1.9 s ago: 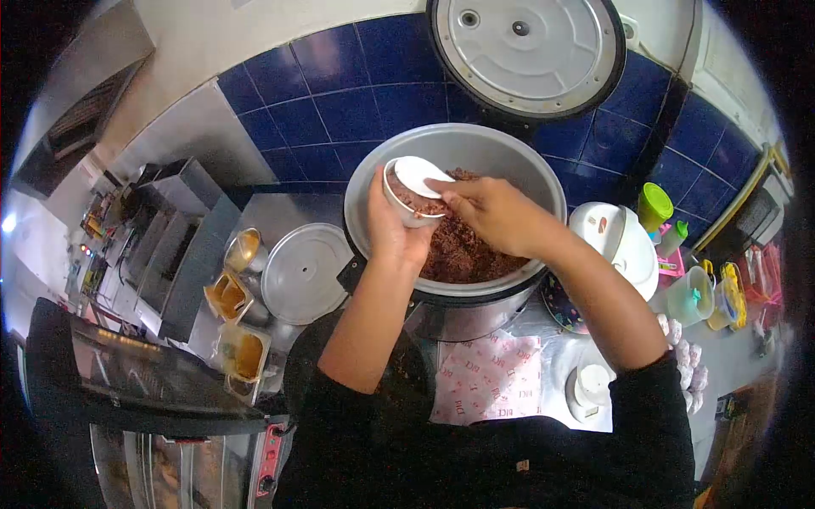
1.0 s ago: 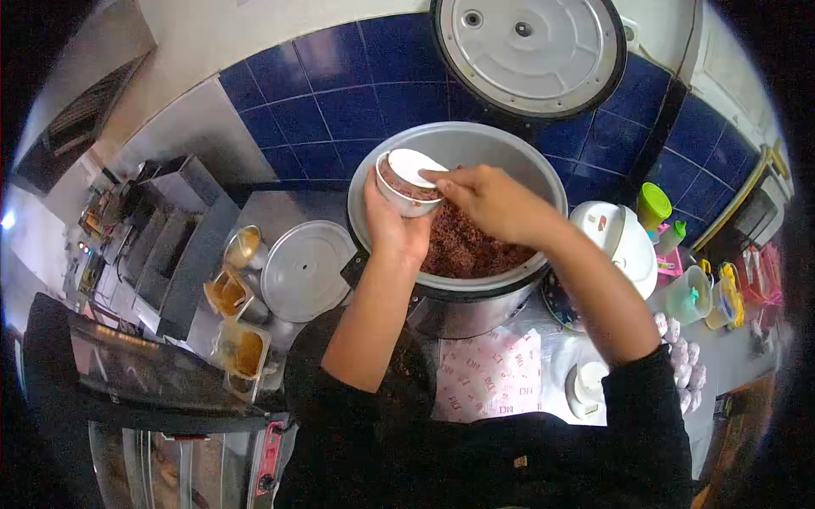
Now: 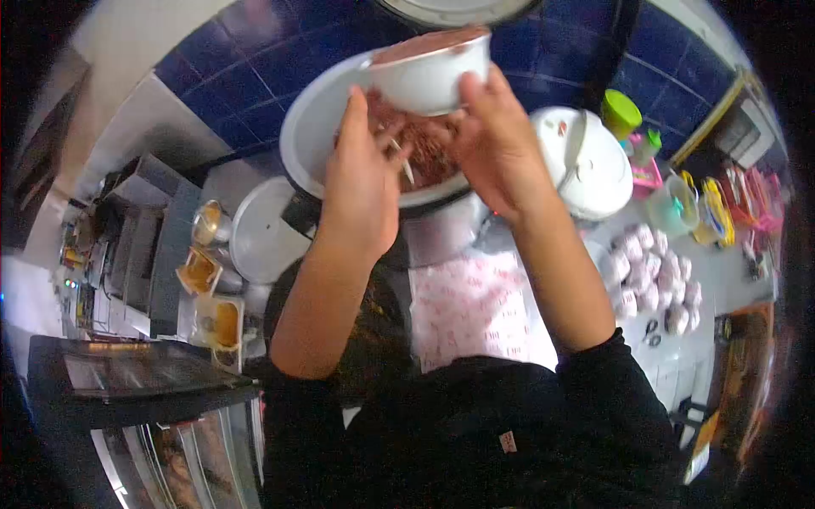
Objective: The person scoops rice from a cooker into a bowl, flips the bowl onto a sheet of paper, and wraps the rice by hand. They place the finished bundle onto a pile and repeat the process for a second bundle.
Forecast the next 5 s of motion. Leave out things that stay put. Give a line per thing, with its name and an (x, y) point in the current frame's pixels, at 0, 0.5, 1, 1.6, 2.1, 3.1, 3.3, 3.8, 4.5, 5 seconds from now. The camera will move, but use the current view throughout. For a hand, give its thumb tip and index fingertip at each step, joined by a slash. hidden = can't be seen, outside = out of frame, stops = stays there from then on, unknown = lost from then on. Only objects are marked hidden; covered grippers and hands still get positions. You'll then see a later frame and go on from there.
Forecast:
small white bowl: (429, 73) (552, 295) (472, 306) (581, 274) (600, 302) stops
pink-printed wrapping paper: (471, 310) (473, 319) (467, 328) (472, 332) (477, 334) (475, 326) (471, 334) (470, 341) (469, 328) (471, 330)
molded red rice portion: (428, 46) (554, 286) (512, 311) (469, 333) (471, 332) (470, 331) (472, 345) stops
left hand: (350, 89)/(384, 78) (482, 346)/(457, 311) (489, 379)/(496, 369) (474, 382)/(479, 370) (463, 367)/(475, 358) (445, 361)/(452, 350) (447, 384)/(453, 376) (432, 355)/(429, 348) (476, 368)/(477, 353) (479, 370)/(478, 353)
right hand: (466, 71)/(445, 47) (586, 295)/(548, 283) (471, 323)/(479, 289) (565, 287)/(595, 258) (534, 346)/(526, 338) (499, 365)/(495, 354) (517, 377)/(509, 372) (506, 340)/(512, 340) (478, 318)/(471, 295) (481, 313)/(479, 287)

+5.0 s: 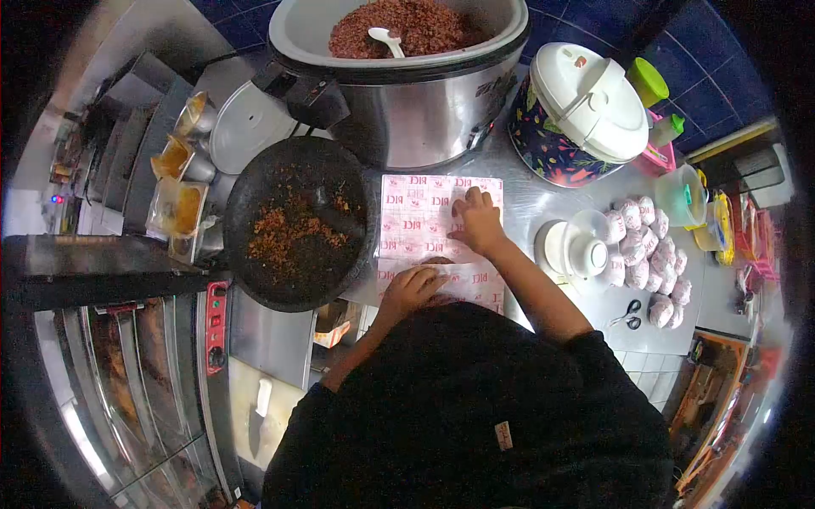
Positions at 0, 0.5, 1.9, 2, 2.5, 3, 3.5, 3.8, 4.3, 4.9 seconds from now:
pink-printed wrapping paper: (441, 247) (440, 248) (440, 280) (440, 280) (438, 285) (439, 287) (444, 289) (446, 288) (444, 277) (442, 282)
left hand: (442, 294)/(444, 274) (442, 295)/(444, 274) (435, 296)/(431, 287) (437, 297)/(434, 285) (441, 297)/(440, 276) (438, 323)/(447, 313) (436, 297)/(443, 276) (428, 297)/(439, 278) (410, 283)/(417, 270) (423, 265)/(423, 263)
right hand: (456, 233)/(459, 203) (465, 237)/(484, 197) (455, 308)/(450, 301) (456, 309)/(452, 301) (447, 267)/(448, 262) (457, 307)/(454, 293) (482, 293)/(476, 277) (475, 313)/(469, 297) (476, 283)/(470, 270) (469, 276)/(469, 270)

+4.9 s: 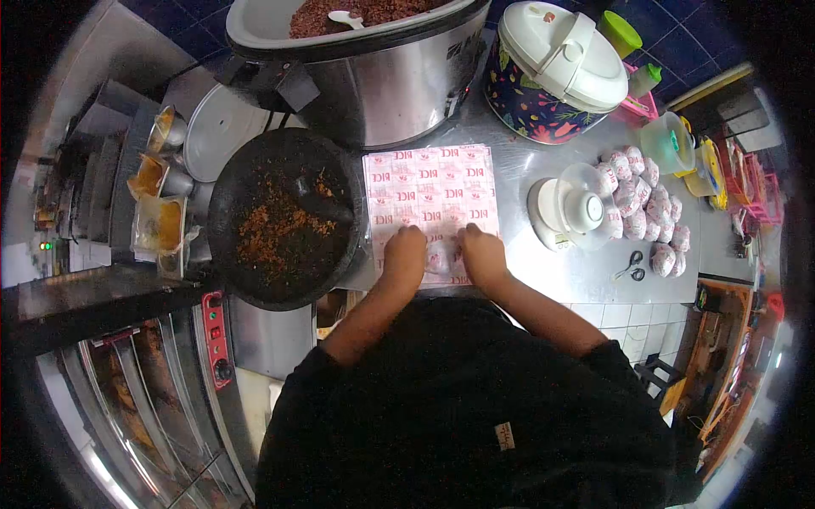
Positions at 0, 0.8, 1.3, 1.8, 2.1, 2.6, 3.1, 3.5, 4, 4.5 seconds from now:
small white bowl: (585, 211) (585, 211) (585, 211) (585, 211) (585, 211) (585, 211) (585, 211) (579, 212) (501, 184) (261, 166)
pink-printed wrapping paper: (439, 255) (429, 237) (448, 213) (580, 205) (621, 209) (655, 215) (675, 208) (654, 183) (654, 183) hidden
left hand: (417, 241)/(416, 239) (430, 263)/(421, 250) (431, 181)/(468, 178) (612, 210)/(595, 194) (651, 224)/(650, 195) (666, 240)/(665, 201) (578, 212)/(575, 198) (533, 228)/(529, 212) (485, 250)/(459, 155) (248, 175)/(240, 135)
right hand: (465, 246)/(464, 240) (458, 244)/(454, 228) (491, 229)/(483, 209) (609, 260)/(639, 202) (649, 241)/(665, 204) (677, 216)/(669, 202) (675, 199)/(679, 210) (602, 198)/(614, 173) (537, 203)/(518, 116) outside

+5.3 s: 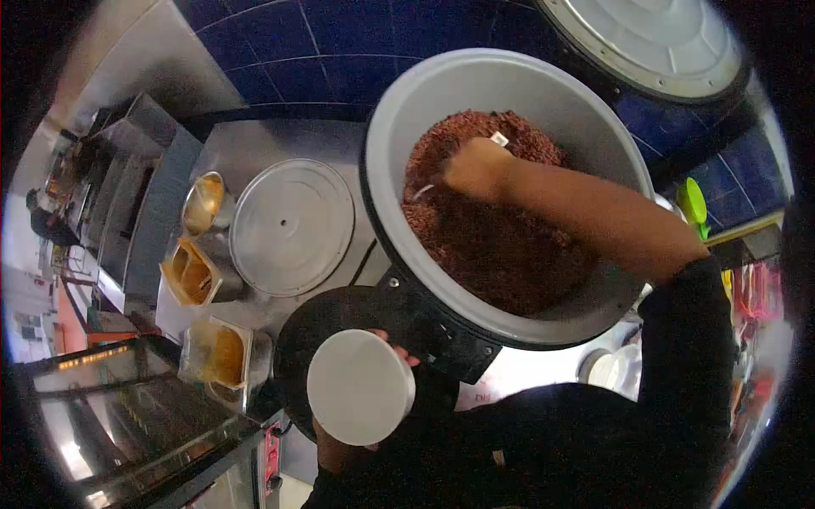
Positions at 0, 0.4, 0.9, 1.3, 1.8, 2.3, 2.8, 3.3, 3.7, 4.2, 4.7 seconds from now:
small white bowl: (360, 387) (358, 391) (354, 400) (353, 400) (348, 411) (350, 414) (349, 419) (353, 417) (369, 407) (377, 399) (339, 372)
white rice paddle: (430, 186) (531, 189) (515, 235) (463, 242) (523, 189) (468, 238) (467, 196) (456, 167) (469, 194) (498, 248) (528, 258)
left hand: (319, 394)/(380, 328) (350, 458)/(373, 333) (365, 456)/(370, 338) (378, 465)/(365, 340) (354, 430)/(362, 341) (348, 412)/(367, 340) (340, 397)/(368, 342) (335, 394)/(372, 349) (332, 394)/(380, 347) (353, 445)/(367, 330) (272, 361)/(317, 315)
right hand: (468, 178)/(468, 175) (498, 227)/(496, 222) (548, 238)/(546, 231) (497, 239)/(492, 237) (505, 235)/(501, 231) (496, 232)/(492, 228) (490, 192)/(487, 189) (485, 172)/(485, 168) (501, 197)/(500, 194) (536, 249)/(526, 240) (553, 270)/(543, 259)

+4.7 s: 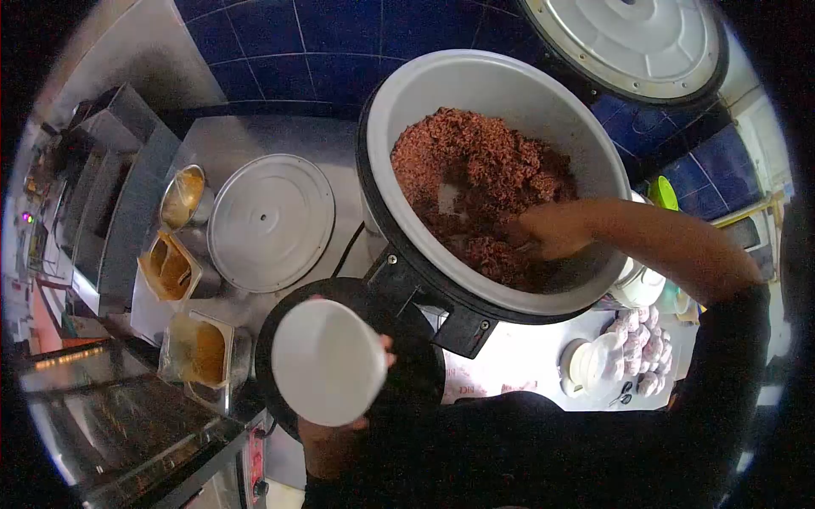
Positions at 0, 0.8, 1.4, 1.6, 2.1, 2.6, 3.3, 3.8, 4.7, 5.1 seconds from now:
small white bowl: (329, 361) (526, 180) (470, 138) (501, 149) (535, 164) (515, 148) (514, 159) (517, 158) (471, 146) (466, 139)
white rice paddle: (512, 242) (596, 101) (684, 182) (665, 178) (609, 140) (622, 116) (568, 163) (579, 146) (504, 188) (506, 210)
left hand: (263, 347)/(311, 295) (476, 149)/(486, 128) (476, 100)/(473, 96) (514, 101)/(515, 96) (501, 92)/(534, 92) (472, 80)/(508, 75) (466, 88)/(518, 79) (481, 88)/(514, 85) (413, 121)/(446, 84) (391, 108)/(439, 69)
right hand: (536, 253)/(525, 244) (622, 160)/(608, 144) (663, 233)/(691, 182) (663, 232)/(657, 188) (643, 196)/(613, 165) (645, 182)/(613, 154) (608, 219)/(581, 180) (628, 180)/(595, 157) (475, 238)/(465, 231) (533, 207)/(522, 201)

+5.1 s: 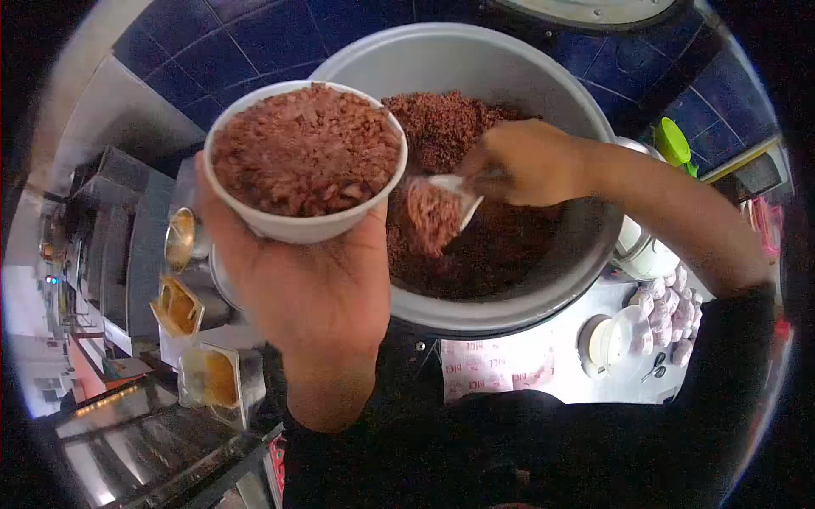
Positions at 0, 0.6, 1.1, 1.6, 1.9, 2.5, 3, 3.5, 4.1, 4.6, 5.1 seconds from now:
small white bowl: (306, 163) (291, 160) (288, 163) (275, 167) (329, 151) (341, 161) (337, 165) (298, 153) (703, 364) (586, 376) (496, 377)
white rice paddle: (452, 201) (423, 218) (425, 260) (450, 154) (407, 16) (356, 101) (355, 104) (379, 26) (454, 192) stops
left hand: (204, 177)/(247, 106) (186, 167)/(242, 100) (181, 178)/(238, 100) (180, 179)/(226, 109) (225, 142)/(289, 84) (245, 134)/(312, 81) (230, 142)/(300, 78) (207, 161)/(259, 88) (506, 175)/(438, 171) (549, 406)/(543, 407) (523, 416)/(520, 403)
right hand: (483, 192)/(473, 186) (470, 220)/(471, 209) (454, 258)/(450, 247) (514, 161)/(500, 145) (542, 33)/outside (431, 195)/(364, 132) (428, 159)/(382, 129) (447, 90)/(411, 55) (717, 399)/(709, 320) (602, 383)/(593, 351) (499, 388)/(485, 363)

